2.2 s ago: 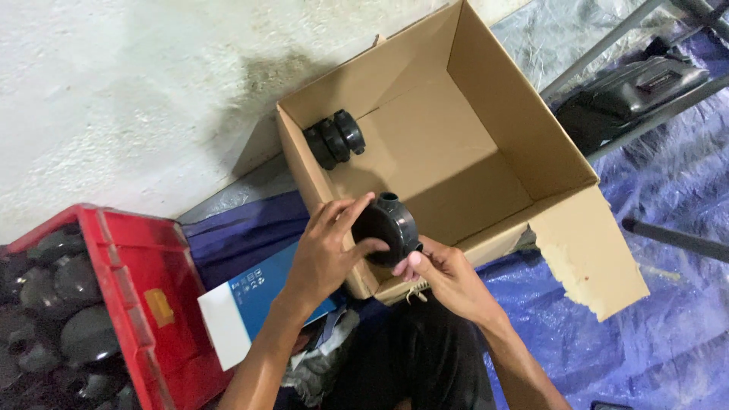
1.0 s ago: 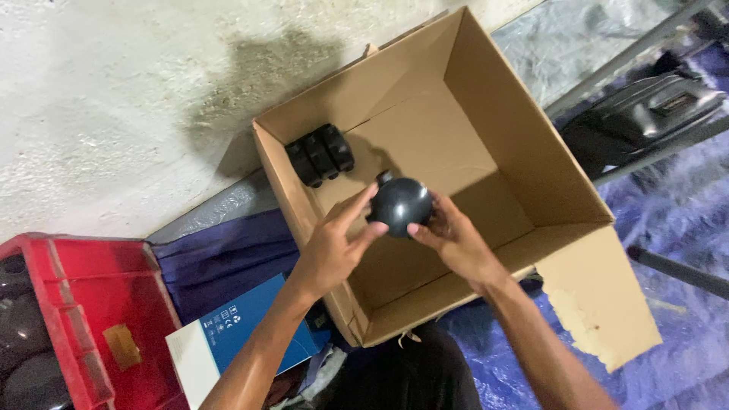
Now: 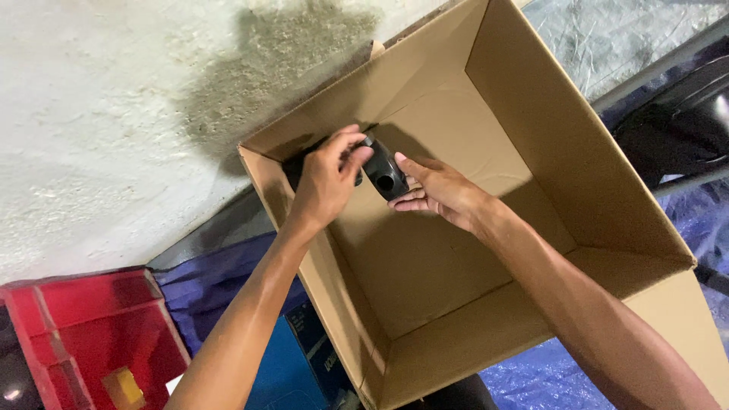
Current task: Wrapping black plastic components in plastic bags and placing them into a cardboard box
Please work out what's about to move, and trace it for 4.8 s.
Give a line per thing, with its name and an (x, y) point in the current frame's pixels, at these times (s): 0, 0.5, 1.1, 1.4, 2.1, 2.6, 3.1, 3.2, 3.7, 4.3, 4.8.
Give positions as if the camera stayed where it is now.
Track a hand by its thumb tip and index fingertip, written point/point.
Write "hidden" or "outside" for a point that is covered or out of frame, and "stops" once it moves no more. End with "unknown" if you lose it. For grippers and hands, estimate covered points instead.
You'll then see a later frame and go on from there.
round black plastic junction box: (384, 170) (368, 159) (357, 150) (356, 145) (307, 236) stops
left hand: (371, 145)/(366, 134) (370, 133)/(361, 133) (357, 164)/(347, 131) (343, 169)/(327, 145) (334, 269)/(310, 227) outside outside outside outside outside outside
right hand: (394, 155)/(394, 169) (372, 163)/(396, 164) (364, 165)/(368, 154) (361, 157)/(367, 139) (327, 239)/(346, 209) outside/(301, 377) outside outside outside outside outside

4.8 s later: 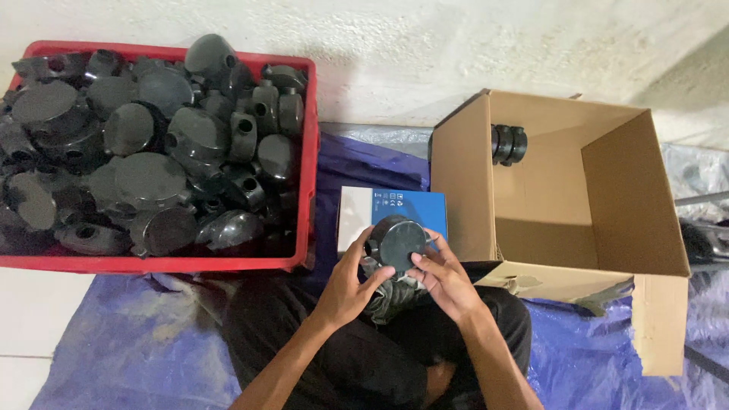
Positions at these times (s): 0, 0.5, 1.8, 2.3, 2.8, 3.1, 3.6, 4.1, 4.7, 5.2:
round black plastic junction box: (398, 243) (415, 229) (398, 215) (396, 216) (394, 216) (394, 216) (387, 223) stops
grey-white cloth rag: (393, 295) (393, 295) (399, 276) (425, 290) (434, 305) (421, 305) (415, 249) (423, 238) (419, 241) (417, 244)
left hand: (392, 269)/(372, 225) (391, 252)/(403, 225) (397, 235)/(379, 200) (395, 234)/(377, 202) (433, 269)/(436, 247) (419, 269)/(416, 267) (385, 238)/(379, 206) (387, 247)/(381, 206) stops
right hand: (415, 258)/(418, 233) (423, 240)/(427, 220) (373, 289)/(404, 257) (436, 286)/(444, 273) (440, 269)/(444, 248) (421, 286)/(437, 262) (392, 229)/(390, 203) (405, 219)/(399, 195) (402, 227)/(400, 201) (401, 231)/(400, 202)

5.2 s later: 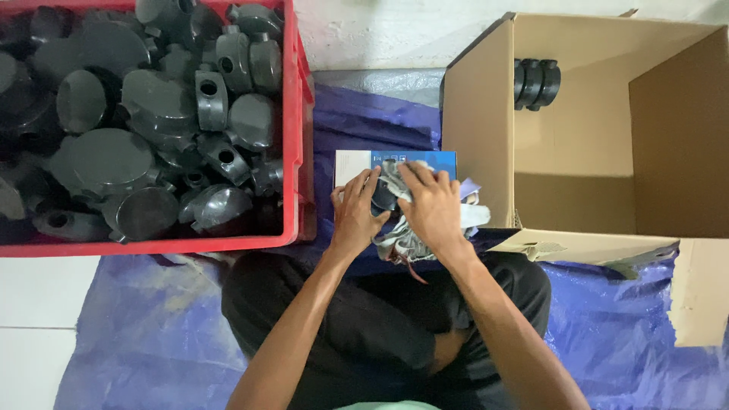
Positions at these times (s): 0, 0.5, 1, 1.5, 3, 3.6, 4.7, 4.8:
grey-white cloth rag: (412, 225) (420, 228) (428, 249) (419, 244) (415, 227) (419, 229) (428, 234) (427, 232)
left hand: (390, 214)/(378, 169) (392, 217)/(379, 171) (394, 217)/(379, 168) (389, 216)/(378, 168) (376, 206)/(372, 187) (373, 202)/(371, 187) stops
right hand: (401, 201)/(400, 169) (409, 206)/(406, 172) (427, 217)/(424, 181) (407, 223)/(395, 201) (396, 196)/(388, 175) (404, 200)/(394, 174) (414, 197)/(405, 175) (414, 202)/(404, 176)

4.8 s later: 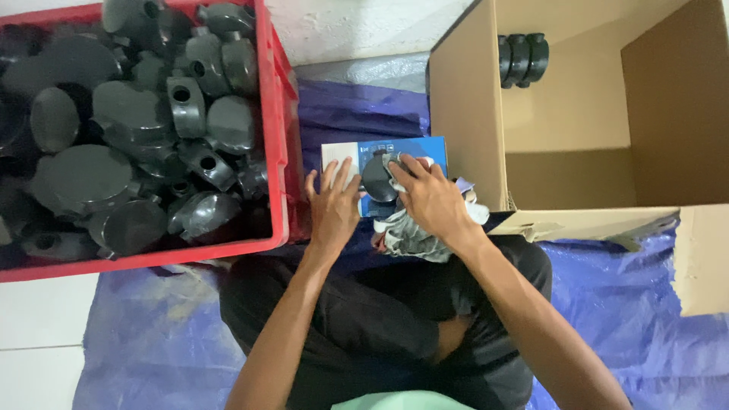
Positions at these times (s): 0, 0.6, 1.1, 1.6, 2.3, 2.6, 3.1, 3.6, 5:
grey-white cloth rag: (418, 222) (418, 236) (413, 224) (431, 228) (418, 226) (420, 229) (414, 227) (419, 246) (415, 247)
left hand: (363, 194)/(361, 179) (385, 188)/(378, 157) (374, 196)/(380, 167) (401, 194)/(388, 163) (394, 197)/(388, 164) (393, 199)/(389, 164) (393, 197)/(391, 165) (396, 198)/(391, 164) (398, 205)/(390, 170)
right hand: (403, 193)/(390, 168) (413, 217)/(407, 183) (406, 191)/(398, 166) (426, 202)/(426, 168) (413, 200)/(410, 170) (411, 197)/(407, 173) (409, 200)/(412, 170) (419, 214)/(424, 185) (421, 205)/(422, 191)

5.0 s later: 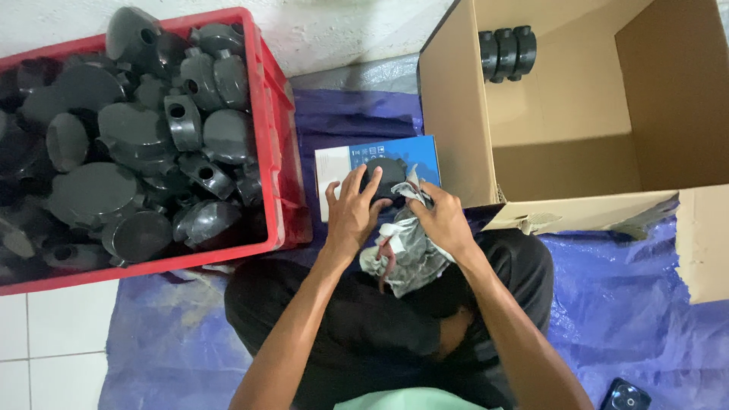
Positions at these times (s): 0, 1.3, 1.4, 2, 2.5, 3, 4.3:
grey-white cloth rag: (407, 244) (426, 226) (424, 218) (413, 252) (403, 269) (426, 228) (383, 259)
right hand: (410, 202)/(412, 189) (411, 189)/(408, 173) (408, 178)/(405, 165) (408, 231)/(408, 207) (407, 235)/(412, 214) (413, 197)/(411, 177) (394, 221)/(400, 208)

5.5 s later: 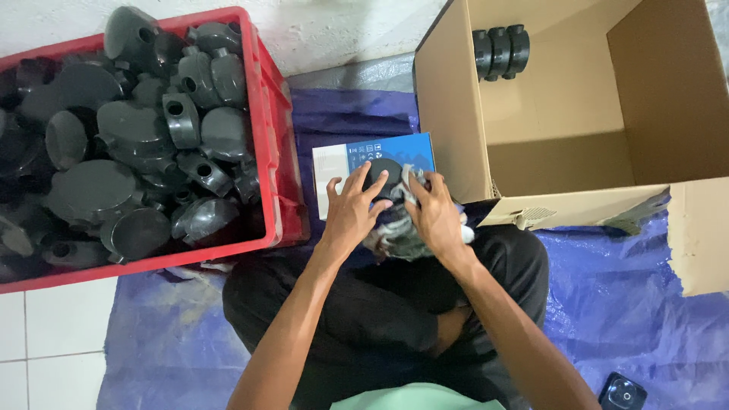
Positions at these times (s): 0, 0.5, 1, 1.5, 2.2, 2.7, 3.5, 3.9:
grey-white cloth rag: (408, 227) (410, 239) (397, 232) (413, 225) (409, 227) (413, 241) (402, 229) (402, 232)
left hand: (390, 201)/(387, 173) (394, 206)/(386, 169) (390, 182)/(381, 154) (390, 187)/(382, 160) (391, 197)/(396, 152) (385, 200)/(381, 150) (376, 222)/(351, 185) (381, 218)/(348, 184)
right hand: (407, 204)/(406, 176) (412, 199)/(413, 184) (405, 209)/(403, 182) (409, 198)/(405, 174) (402, 205)/(391, 176) (407, 210)/(393, 187) (387, 204)/(386, 184) (395, 210)/(386, 188)

